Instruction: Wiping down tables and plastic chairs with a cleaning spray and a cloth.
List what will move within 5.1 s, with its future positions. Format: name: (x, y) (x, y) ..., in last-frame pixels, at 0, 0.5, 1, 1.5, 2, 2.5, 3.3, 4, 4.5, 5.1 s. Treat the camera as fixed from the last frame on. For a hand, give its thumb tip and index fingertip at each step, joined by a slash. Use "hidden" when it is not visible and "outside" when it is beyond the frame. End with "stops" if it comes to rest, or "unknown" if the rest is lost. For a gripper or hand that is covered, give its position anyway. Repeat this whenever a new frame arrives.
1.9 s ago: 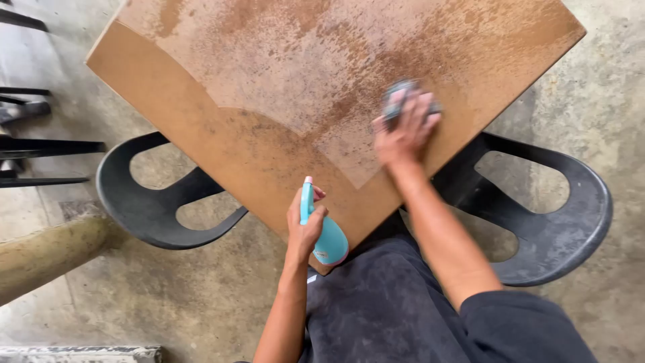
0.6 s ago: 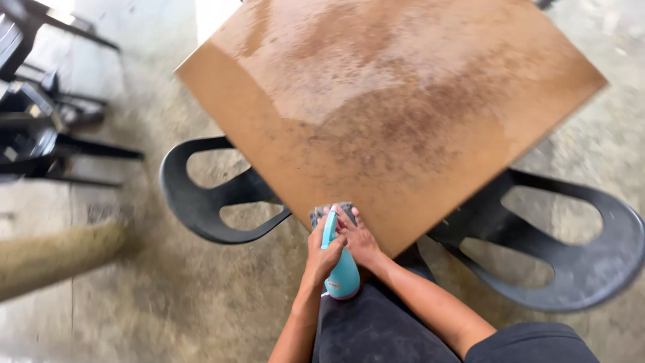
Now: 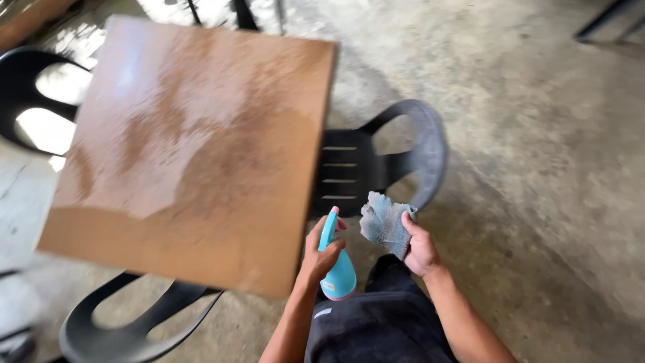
turquoise spray bottle: (337, 265) (550, 217) (600, 121) (574, 11) outside (384, 34) (339, 54) (339, 82) (300, 52) (242, 10)
grey cleaning cloth: (388, 223) (644, 201) outside outside outside (333, 8) (301, 59) (277, 115) (266, 51) (156, 31)
left hand: (340, 242)/(342, 227) (562, 197)/(570, 184) (613, 101)/(620, 90) outside outside (367, 32)/(354, 36) (327, 65)/(319, 73) (329, 95)/(323, 103) (284, 59)/(273, 68) (229, 23)/(221, 30)
right hand: (402, 212)/(377, 206) outside outside outside outside (339, 3)/(327, 6) (325, 59)/(306, 72) (306, 120)/(282, 131) (288, 47)/(274, 63) (174, 42)/(156, 46)

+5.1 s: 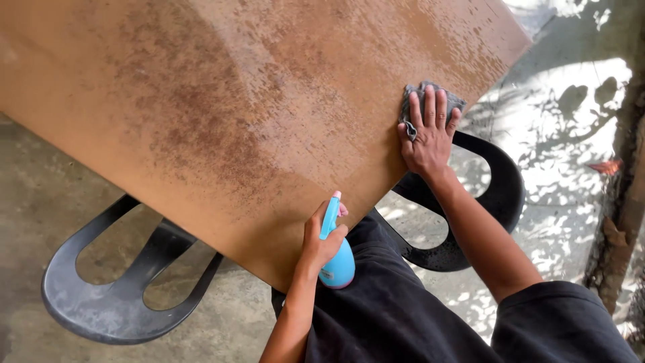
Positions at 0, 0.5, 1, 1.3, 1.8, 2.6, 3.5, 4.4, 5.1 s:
turquoise spray bottle: (336, 254) (301, 249) (263, 252) (247, 272) (222, 328) (450, 347) outside outside (514, 148)
grey cleaning cloth: (430, 109) (356, 169) (304, 118) (234, 150) (312, 188) (525, 348) outside outside (488, 44)
left hand: (341, 225)/(343, 209) (301, 217)/(296, 185) (256, 224)/(245, 197) (238, 243)/(221, 216) (222, 298)/(220, 283) (472, 330)/(476, 315) outside outside (487, 141)/(469, 139)
right hand: (401, 125)/(414, 95) (350, 200)/(336, 172) (276, 141)/(280, 106) (220, 181)/(205, 151) (290, 200)/(294, 175) (567, 355)/(543, 328) outside outside (469, 81)/(460, 44)

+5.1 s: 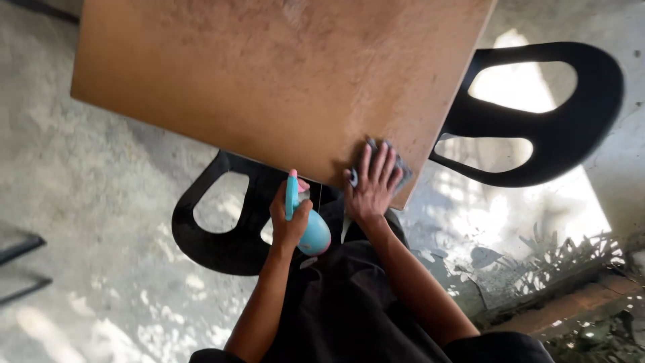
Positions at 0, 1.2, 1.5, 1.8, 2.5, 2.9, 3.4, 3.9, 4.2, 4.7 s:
turquoise spray bottle: (308, 225) (430, 92) (421, 77) (410, 82) (338, 183) (363, 137) (349, 57) (305, 77) (300, 102) (308, 155)
grey cleaning cloth: (380, 168) outside outside outside (350, 135) (418, 48) outside outside outside outside
left hand: (306, 201)/(302, 187) (432, 62)/(424, 35) (427, 52)/(424, 39) (408, 51)/(393, 30) (332, 154)/(322, 128) (361, 101)/(359, 93) (346, 38)/(341, 30) (290, 57)/(285, 50) (283, 78)/(277, 66) (289, 128)/(265, 105)
right hand: (350, 171)/(373, 148) outside outside outside (339, 168)/(322, 139) (389, 75)/(391, 36) outside outside (265, 6)/outside (341, 3)/outside

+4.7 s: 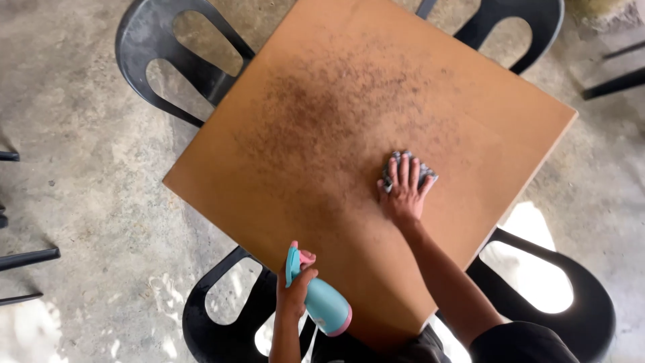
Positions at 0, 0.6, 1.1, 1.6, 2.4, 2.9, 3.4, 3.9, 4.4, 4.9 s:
turquoise spray bottle: (319, 299) outside outside outside outside outside outside outside outside outside
grey cleaning cloth: (407, 173) (384, 335) outside outside outside outside outside outside outside outside
left hand: (311, 270)/(299, 247) (352, 345)/(354, 332) outside outside outside outside outside outside outside outside
right hand: (379, 182)/(394, 158) (365, 362)/(360, 333) outside outside outside outside outside outside outside outside

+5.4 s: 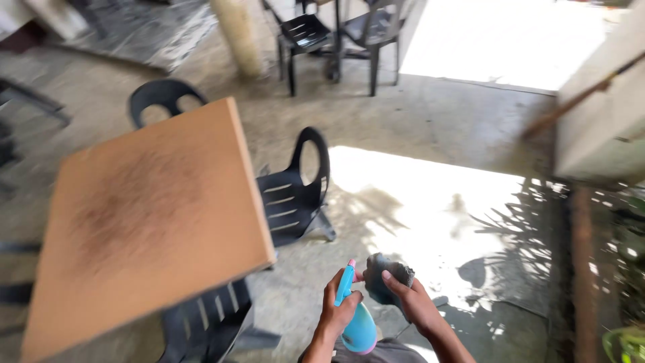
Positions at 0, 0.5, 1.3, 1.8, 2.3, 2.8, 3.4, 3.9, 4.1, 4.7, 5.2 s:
turquoise spray bottle: (356, 318) (399, 230) (451, 97) (467, 17) outside outside outside outside outside outside outside
grey cleaning cloth: (387, 278) (430, 211) (488, 104) (511, 21) outside outside outside outside outside outside outside
left hand: (357, 294)/(360, 277) (406, 211)/(410, 206) (460, 88)/(463, 86) (471, 10)/(474, 6) outside outside outside outside outside outside outside
right hand: (387, 273)/(376, 266) (433, 201)/(422, 201) (493, 93)/(483, 101) (514, 11)/(508, 23) outside outside outside outside outside outside outside

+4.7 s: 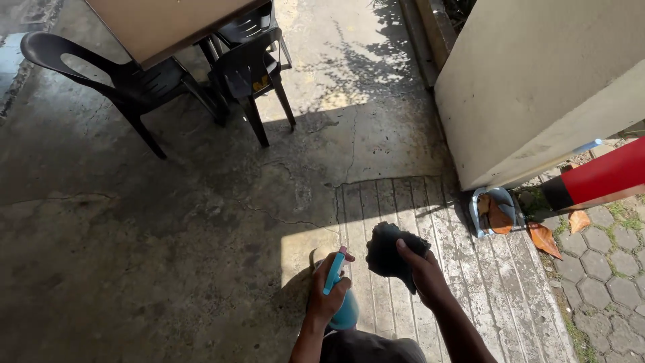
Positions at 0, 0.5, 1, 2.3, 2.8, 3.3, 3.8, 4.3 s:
turquoise spray bottle: (341, 299) (323, 133) (355, 21) outside outside outside outside outside
grey cleaning cloth: (395, 254) (384, 133) (404, 23) outside outside outside outside outside
left hand: (346, 281)/(350, 258) (331, 124)/(338, 111) (359, 16)/(364, 6) outside outside outside outside outside
right hand: (402, 239)/(388, 234) (393, 121)/(384, 128) (411, 10)/(403, 17) outside outside outside outside outside

